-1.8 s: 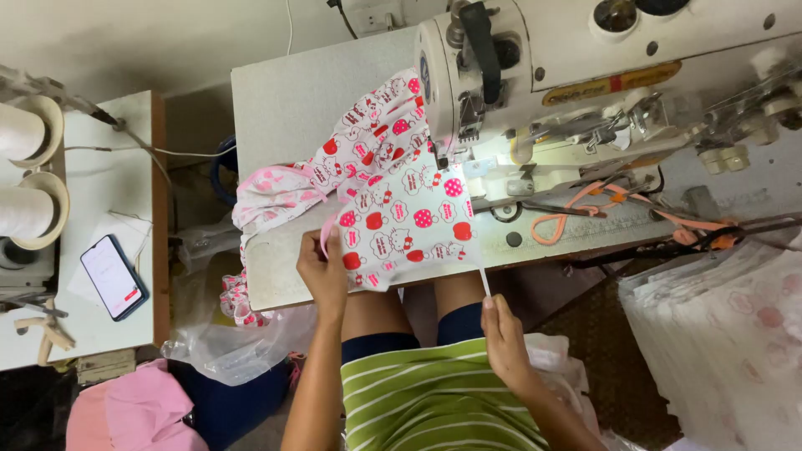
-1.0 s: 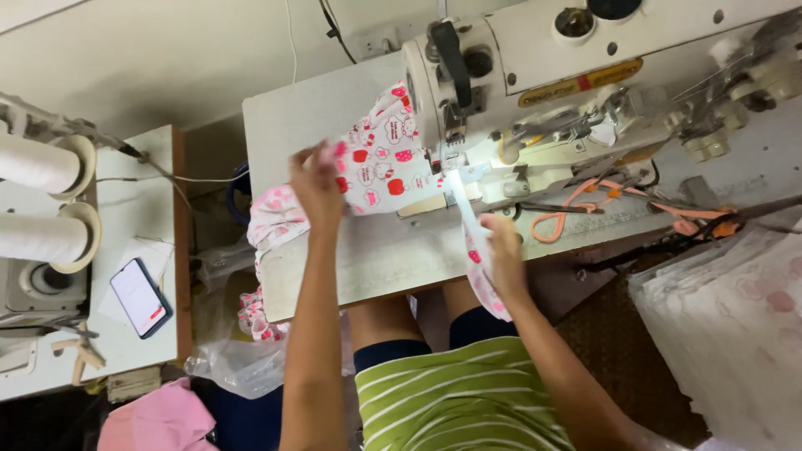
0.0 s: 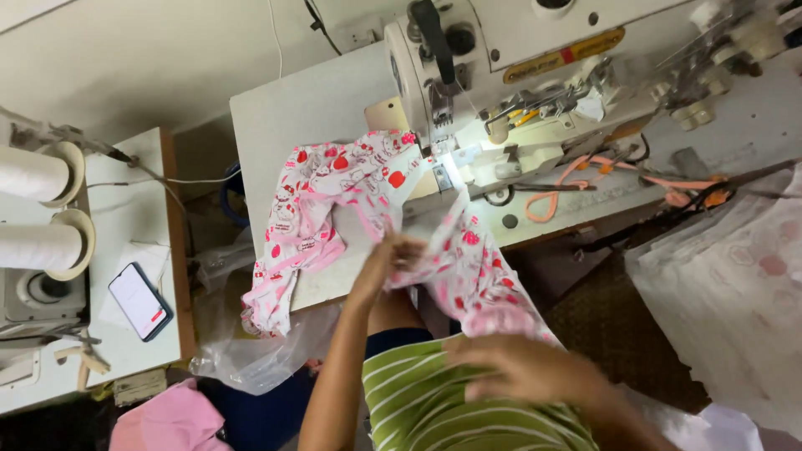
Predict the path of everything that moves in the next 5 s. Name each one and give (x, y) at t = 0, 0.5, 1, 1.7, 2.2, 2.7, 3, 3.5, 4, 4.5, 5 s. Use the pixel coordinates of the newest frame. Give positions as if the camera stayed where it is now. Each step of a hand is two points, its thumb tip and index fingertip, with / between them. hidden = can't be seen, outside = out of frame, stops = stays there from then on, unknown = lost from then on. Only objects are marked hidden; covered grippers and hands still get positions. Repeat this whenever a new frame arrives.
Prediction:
pink and white printed fabric piece: (476, 282) (436, 258) (436, 267) (440, 256) (415, 228) (395, 217) (413, 201) (403, 200) (387, 187) (395, 184) (381, 165)
left hand: (385, 225)/(425, 249) (344, 191)/(347, 203) (354, 218)/(354, 215) (367, 187)/(358, 190) (345, 131)/(338, 136) (293, 88)/(291, 108) (411, 242)/(387, 227) (357, 208)/(358, 220) (412, 262)/(374, 245) (355, 254)/(353, 269) (337, 208)/(335, 218)
right hand: (467, 398)/(444, 365) (483, 220)/(485, 213) (480, 263)/(464, 285) (475, 236)/(478, 260) (471, 240)/(470, 265) (465, 239)/(469, 263) (455, 205)/(454, 229) (471, 238)/(470, 262) (458, 200)/(456, 220) (499, 301)/(497, 324) (478, 255)/(476, 280)

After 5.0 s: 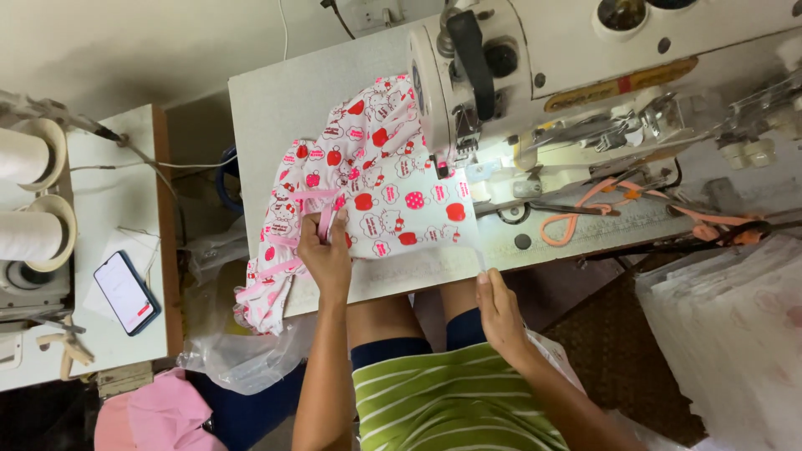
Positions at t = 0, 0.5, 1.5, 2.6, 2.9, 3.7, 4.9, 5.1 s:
pink and white printed fabric piece: (391, 188) (376, 169) (350, 158) stops
pink and white printed fabric piece: hidden (486, 273) (468, 317) (448, 283) (437, 259) (405, 224) (407, 202) (403, 202)
left hand: (339, 214)/(335, 225) (335, 172)/(332, 185) (416, 255)/(423, 250) (391, 195)/(383, 203) (387, 160)/(375, 173) (309, 70)/(314, 95) (419, 255)/(353, 230) (363, 272)/(366, 282)
right hand: (486, 274)/(481, 300) (495, 222)/(471, 222) (491, 251)/(499, 232) (487, 263)/(490, 285) (479, 248)/(479, 271) (468, 233)/(469, 256) (470, 214)/(464, 236) (481, 239)/(473, 262)

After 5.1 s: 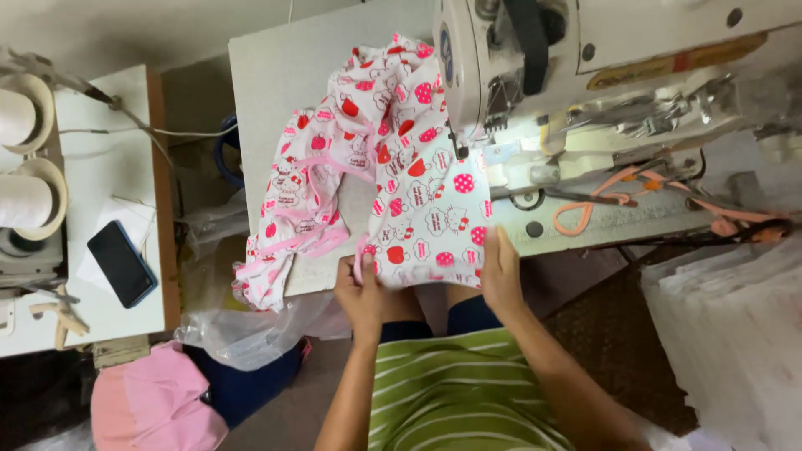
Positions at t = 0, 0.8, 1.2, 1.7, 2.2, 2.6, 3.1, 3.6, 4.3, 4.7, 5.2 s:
pink and white printed fabric piece: (420, 188) (397, 167) (393, 137) (376, 144) (376, 144) (376, 144) (376, 144) (376, 144) (376, 144) (376, 144) hidden
pink and white printed fabric piece: hidden hidden (513, 320) (533, 269) (467, 300) (458, 278) (458, 274) (438, 230) (429, 211) (421, 217) (412, 217)
left hand: (368, 257)/(370, 268) (337, 178)/(338, 189) (383, 163)/(371, 142) (405, 214)/(431, 220) (423, 223)/(419, 217) (385, 185)/(389, 165) (410, 183)/(397, 184) (403, 122)/(386, 127) (323, 31)/(322, 58) (378, 248)/(374, 246) (332, 176)/(324, 181)
right hand: (493, 230)/(482, 253) (490, 251)/(483, 275) (485, 220)/(467, 221) (489, 312)/(488, 277) (498, 235)/(501, 229) (507, 287)/(491, 301) (497, 268)/(495, 291) (484, 243)/(483, 269) (477, 219)/(471, 242) (490, 213)/(478, 233) (487, 231)/(480, 254)

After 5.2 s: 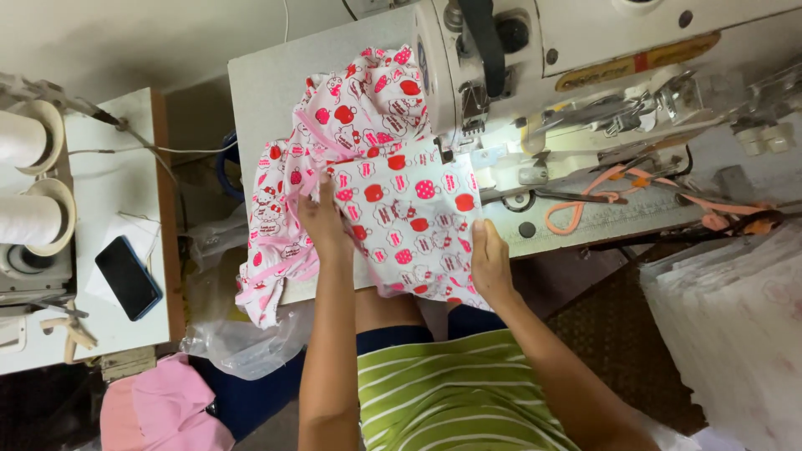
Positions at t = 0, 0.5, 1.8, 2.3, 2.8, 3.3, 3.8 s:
pink and white printed fabric piece: (407, 213) (409, 197) (369, 141) (347, 143) (355, 144) stops
pink and white printed fabric piece: hidden hidden (559, 309) (508, 276) (475, 328) (474, 295) (456, 274)
left hand: (327, 174)/(320, 180) (370, 278)/(366, 277) (302, 117)/(295, 127) (319, 157)/(262, 139) (364, 188)/(426, 240) (477, 267)/(458, 251) (410, 195)/(397, 204)
right hand: (480, 223)/(475, 246) (479, 206)/(472, 226) (474, 200)/(463, 227) (543, 298)/(547, 294) outside/(428, 445) (491, 227)/(493, 217) (501, 228)/(499, 223)

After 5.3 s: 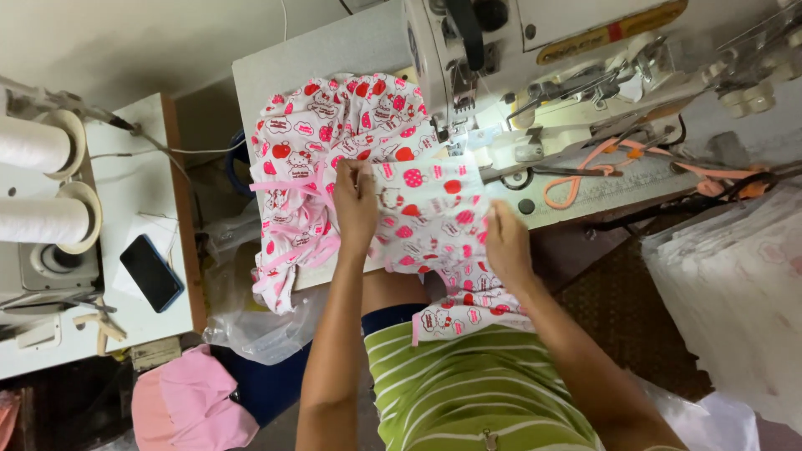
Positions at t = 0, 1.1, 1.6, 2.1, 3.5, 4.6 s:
pink and white printed fabric piece: (439, 238) (440, 232) (424, 212) (422, 192) (404, 180) (383, 147)
left hand: (366, 176)/(370, 174) (380, 155)/(370, 161) (370, 123)/(357, 129) (402, 198)/(358, 174) (393, 225)/(352, 207) (315, 164)/(317, 171)
right hand: (489, 212)/(484, 212) (486, 227)/(490, 250) (473, 203)/(476, 223) (472, 190)/(467, 209) (470, 187)/(468, 206) (477, 217)/(475, 240)

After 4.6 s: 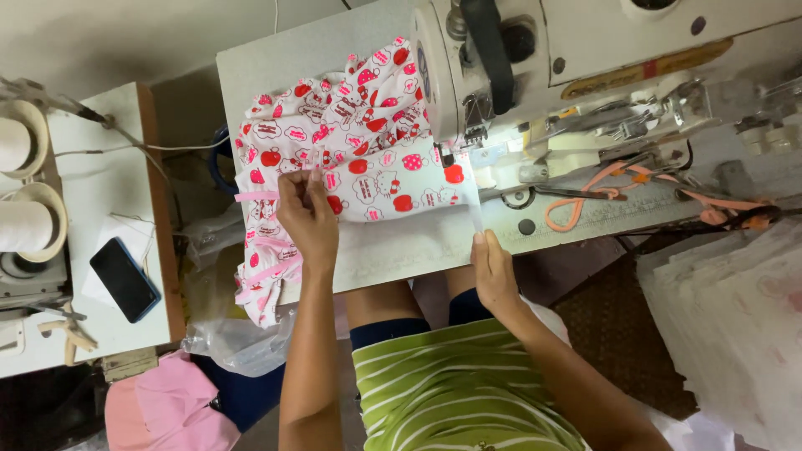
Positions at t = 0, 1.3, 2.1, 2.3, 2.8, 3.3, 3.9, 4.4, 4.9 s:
pink and white printed fabric piece: (388, 169) (363, 146) stops
pink and white printed fabric piece: hidden (440, 291) (444, 273) (457, 304) (450, 271) (428, 248) (420, 227) (413, 237) (399, 211)
left hand: (309, 175)/(311, 182) (387, 228)/(400, 228) (371, 180)/(372, 181) (414, 226)/(404, 212) (398, 176)/(390, 182) (379, 123)/(367, 127) (384, 182)/(324, 156) (340, 227)/(338, 239) (320, 186)/(315, 193)
right hand: (479, 235)/(476, 259) outside/(420, 425) (484, 271)/(479, 269) (498, 314)/(480, 319) (495, 259)/(494, 284) (472, 226)/(471, 246) (467, 203)/(463, 223) (489, 256)/(481, 281) (476, 224)/(474, 246)

